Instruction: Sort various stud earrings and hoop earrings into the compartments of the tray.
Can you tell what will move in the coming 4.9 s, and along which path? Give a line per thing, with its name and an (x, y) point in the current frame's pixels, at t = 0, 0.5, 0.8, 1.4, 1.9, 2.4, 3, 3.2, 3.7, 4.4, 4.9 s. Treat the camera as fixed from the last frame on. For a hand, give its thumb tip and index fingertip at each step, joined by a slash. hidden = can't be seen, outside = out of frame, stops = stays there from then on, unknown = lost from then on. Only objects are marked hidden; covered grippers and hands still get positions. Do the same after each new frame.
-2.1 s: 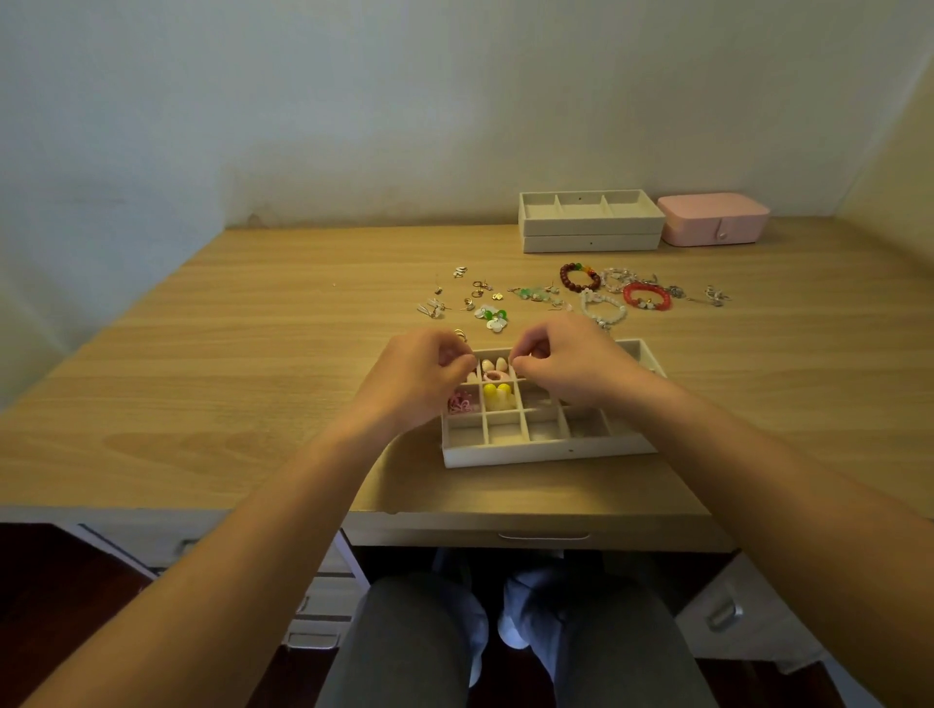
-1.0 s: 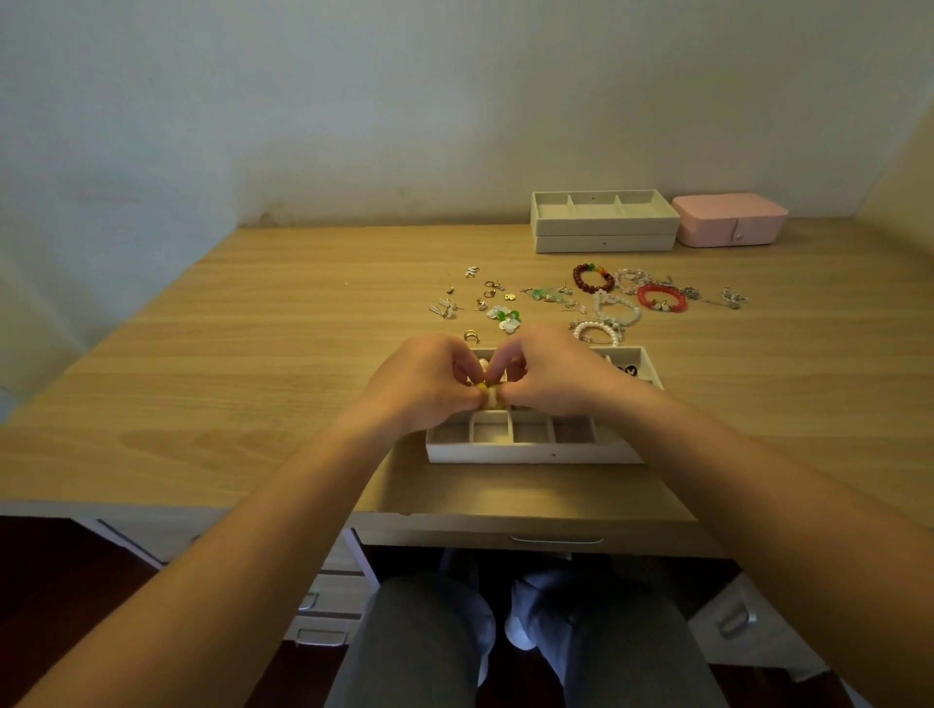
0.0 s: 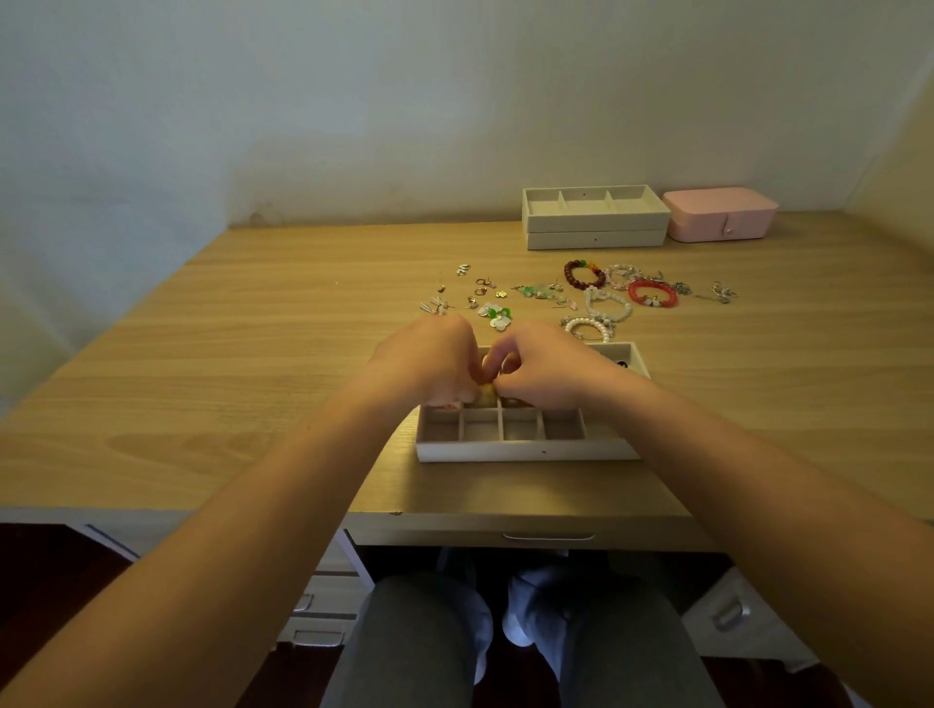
white flower earring with green leaf: (501, 321) (501, 321) (501, 321) (501, 321) (496, 321) (499, 280) (512, 272) (516, 276) (502, 282) (516, 279) (503, 274)
left hand: (470, 392)/(479, 384) (466, 372)/(479, 376) (453, 366)/(460, 366) (468, 310)/(473, 309) (494, 281)/(497, 286) (476, 290)/(492, 272) (501, 279)/(502, 267) (503, 283)/(505, 272) (499, 266)/(502, 265) (498, 270)/(504, 266) (502, 266)/(516, 268)
right hand: (496, 381)/(476, 383) (498, 361)/(479, 374) (501, 373)/(496, 375) (513, 302)/(496, 305) (498, 316)/(489, 314) (508, 275)/(503, 277) (525, 274)/(514, 264) (513, 265)/(506, 260) (512, 273)/(509, 270) (516, 268)/(509, 258) (512, 270)/(505, 253)

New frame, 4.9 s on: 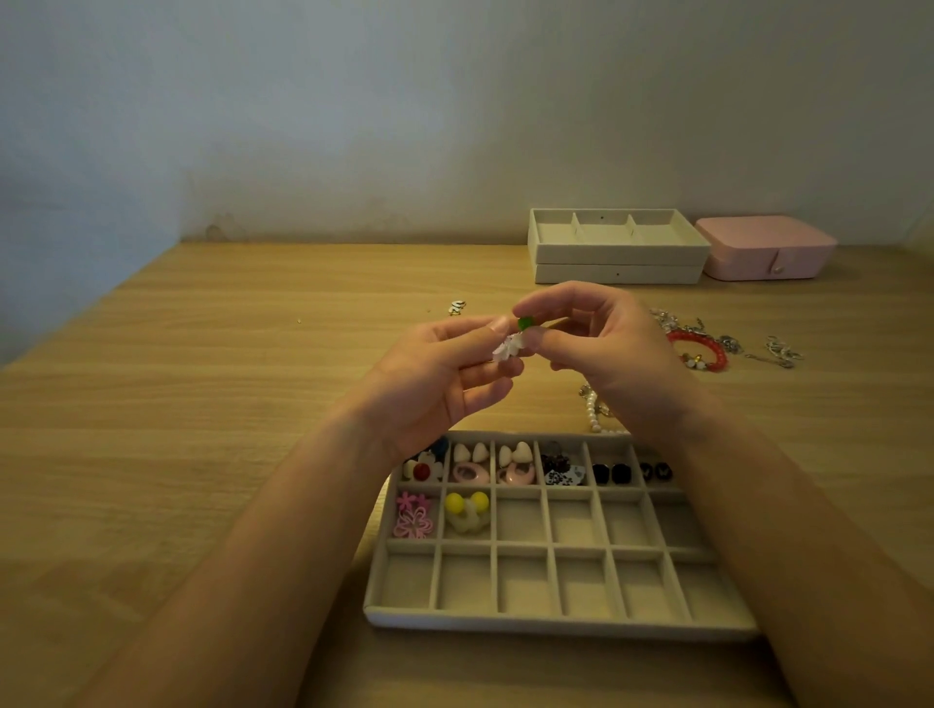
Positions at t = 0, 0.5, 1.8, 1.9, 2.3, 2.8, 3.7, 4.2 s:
white flower earring with green leaf: (512, 342) (522, 344) (518, 511) (517, 512) (513, 516) stops
left hand: (511, 328)/(529, 328) (525, 347)/(532, 335) (461, 496)/(499, 454) (455, 493)/(491, 454) (458, 479)/(486, 452) (452, 470)/(480, 453) (431, 473)/(460, 466) (424, 466)/(456, 457)
right hand: (524, 333)/(515, 310) (524, 329)/(518, 317) (518, 495)/(505, 482) (515, 497)/(502, 485) (513, 501)/(496, 485) (509, 502)/(493, 487) (506, 486)/(498, 481) (526, 463)/(504, 470)

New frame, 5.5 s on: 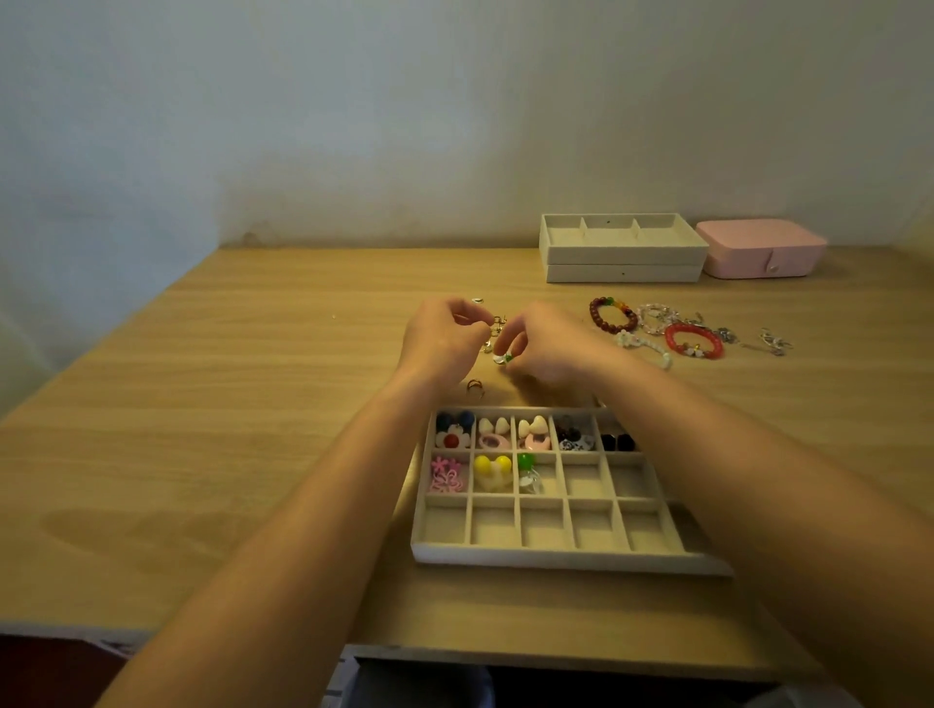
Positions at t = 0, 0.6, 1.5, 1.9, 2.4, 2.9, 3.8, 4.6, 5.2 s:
white flower earring with green leaf: (504, 358) (518, 332) (533, 361) (523, 387) (542, 437) (541, 459) (547, 476) stops
left hand: (484, 324)/(494, 315) (498, 323)/(505, 303) (534, 363)/(539, 362) (531, 363)/(548, 364) (535, 436)/(525, 425) (552, 465)/(542, 450) (509, 448)/(539, 452) (512, 455)/(539, 459) (525, 467)/(537, 459)
right hand: (504, 368)/(491, 350) (511, 308)/(514, 308) (541, 346)/(531, 339) (531, 356)/(520, 350) (539, 414)/(536, 412) (542, 439)/(535, 436) (535, 447)/(531, 442) (533, 455)/(522, 454) (535, 449)/(539, 447)

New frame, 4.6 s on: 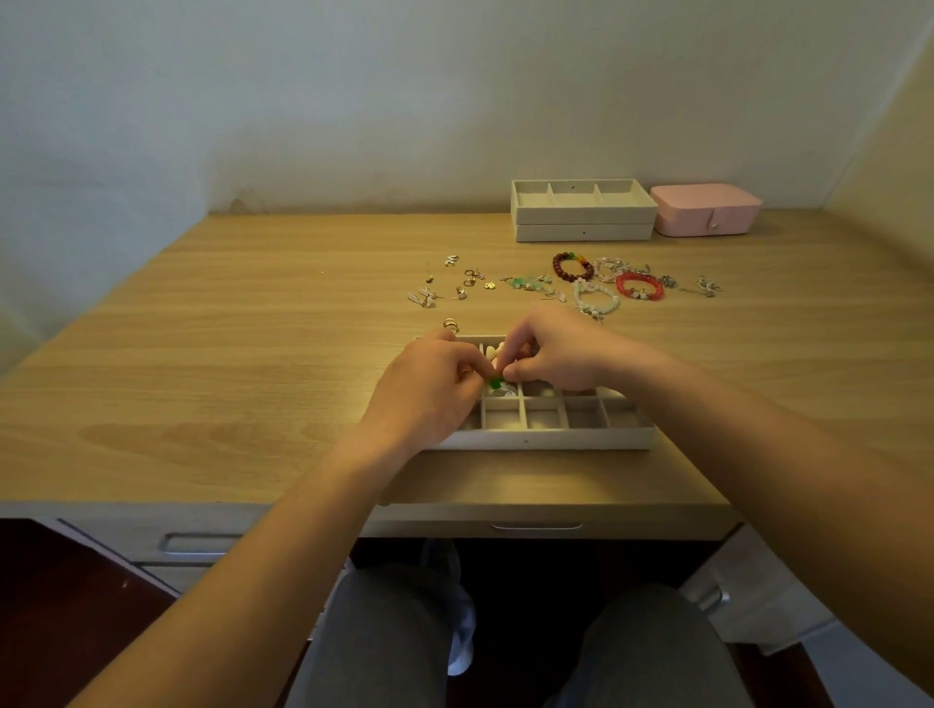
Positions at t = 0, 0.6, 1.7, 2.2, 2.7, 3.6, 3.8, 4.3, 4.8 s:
gold double hoop earring: (451, 324) (451, 324) (451, 324) (451, 324) (451, 324) (451, 324) (448, 325) (465, 279) (479, 278)
left hand: (479, 367)/(501, 371) (491, 380)/(501, 376) (495, 367)/(490, 364) (491, 362)/(493, 361) (463, 336)/(465, 342) (413, 297)/(415, 294) (432, 279)/(433, 276) (467, 285)/(463, 270) (491, 296)/(476, 273)
right hand: (498, 371)/(489, 371) (499, 367)/(503, 366) (501, 369)/(501, 366) (508, 350)/(501, 356) (521, 337)/(514, 344) (468, 306)/(453, 304) (445, 316)/(442, 304) (464, 273)/(465, 271) (473, 283)/(479, 287)

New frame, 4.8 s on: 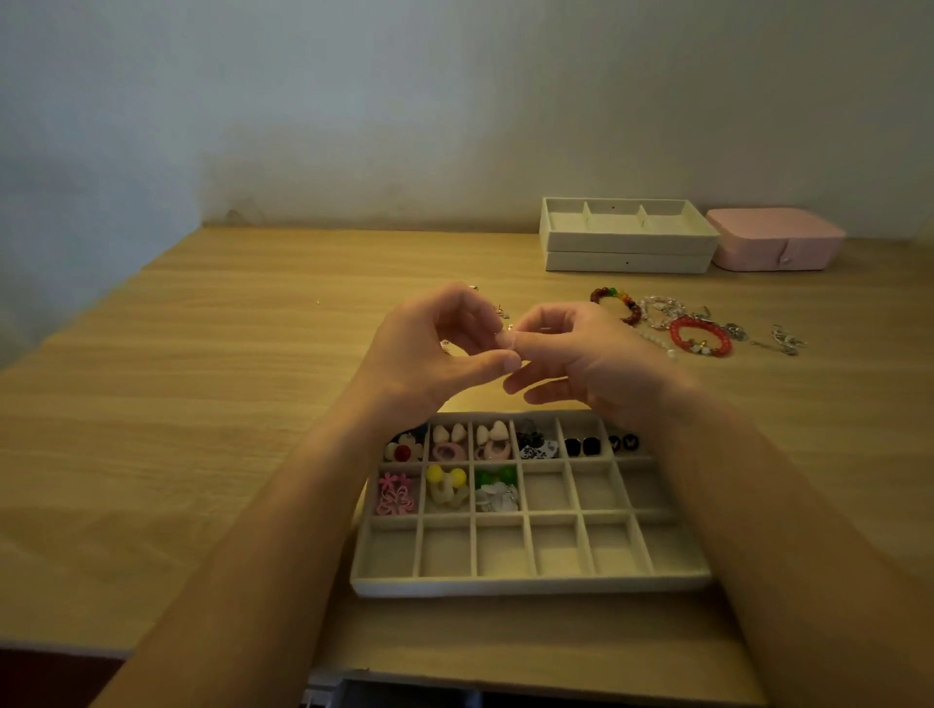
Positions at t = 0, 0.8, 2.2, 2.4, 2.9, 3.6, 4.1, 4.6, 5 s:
gold double hoop earring: (505, 337) (492, 338) (534, 466) (532, 471) (543, 488) stops
small gold hoop earring: (479, 338) (479, 338) (479, 338) (479, 338) (479, 338) (479, 338) (479, 338) (480, 339) (500, 321)
left hand: (520, 364)/(501, 330) (483, 329)/(496, 323) (518, 465)/(530, 462) (528, 466)/(541, 460) (500, 448)/(546, 471) (509, 430)/(542, 447) (438, 327)/(456, 328) (465, 312)/(474, 301) (499, 319)/(499, 308)
right hand: (497, 344)/(504, 345) (505, 337)/(502, 335) (542, 471)/(535, 472) (544, 473)/(533, 473) (556, 434)/(540, 445) (555, 421)/(534, 437) (531, 316)/(510, 321) (493, 331)/(469, 335) (492, 321)/(487, 320)

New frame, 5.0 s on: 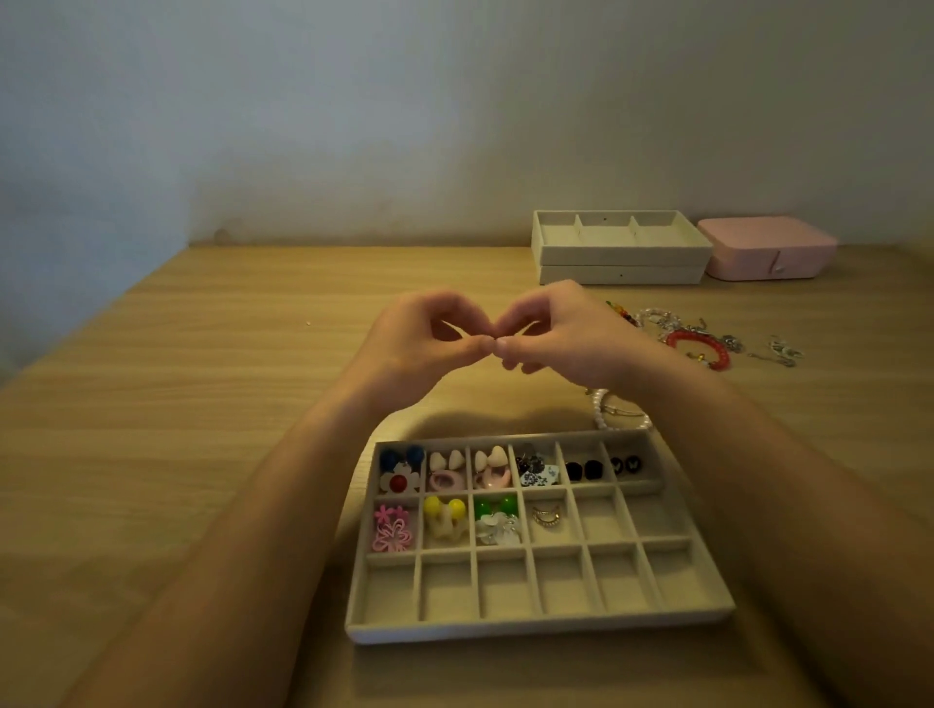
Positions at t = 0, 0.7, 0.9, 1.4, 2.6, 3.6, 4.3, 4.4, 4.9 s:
small gold hoop earring: (495, 343) (532, 357) (529, 369) (552, 445) (565, 528) (563, 533) (555, 532) stops
left hand: (494, 341)/(494, 330) (521, 359)/(525, 348) (515, 368)/(524, 358) (541, 444)/(552, 437) (550, 516)/(560, 506) (527, 489)/(551, 504) (520, 475)/(544, 501) (517, 475)/(542, 498) (517, 487)/(540, 516)
right hand: (487, 342)/(481, 342) (542, 360)/(534, 347) (540, 368)/(531, 355) (545, 433)/(539, 427) (568, 470)/(564, 474) (581, 472)/(541, 493) (543, 502)/(532, 502) (540, 502)/(531, 504) (544, 476)/(533, 486)

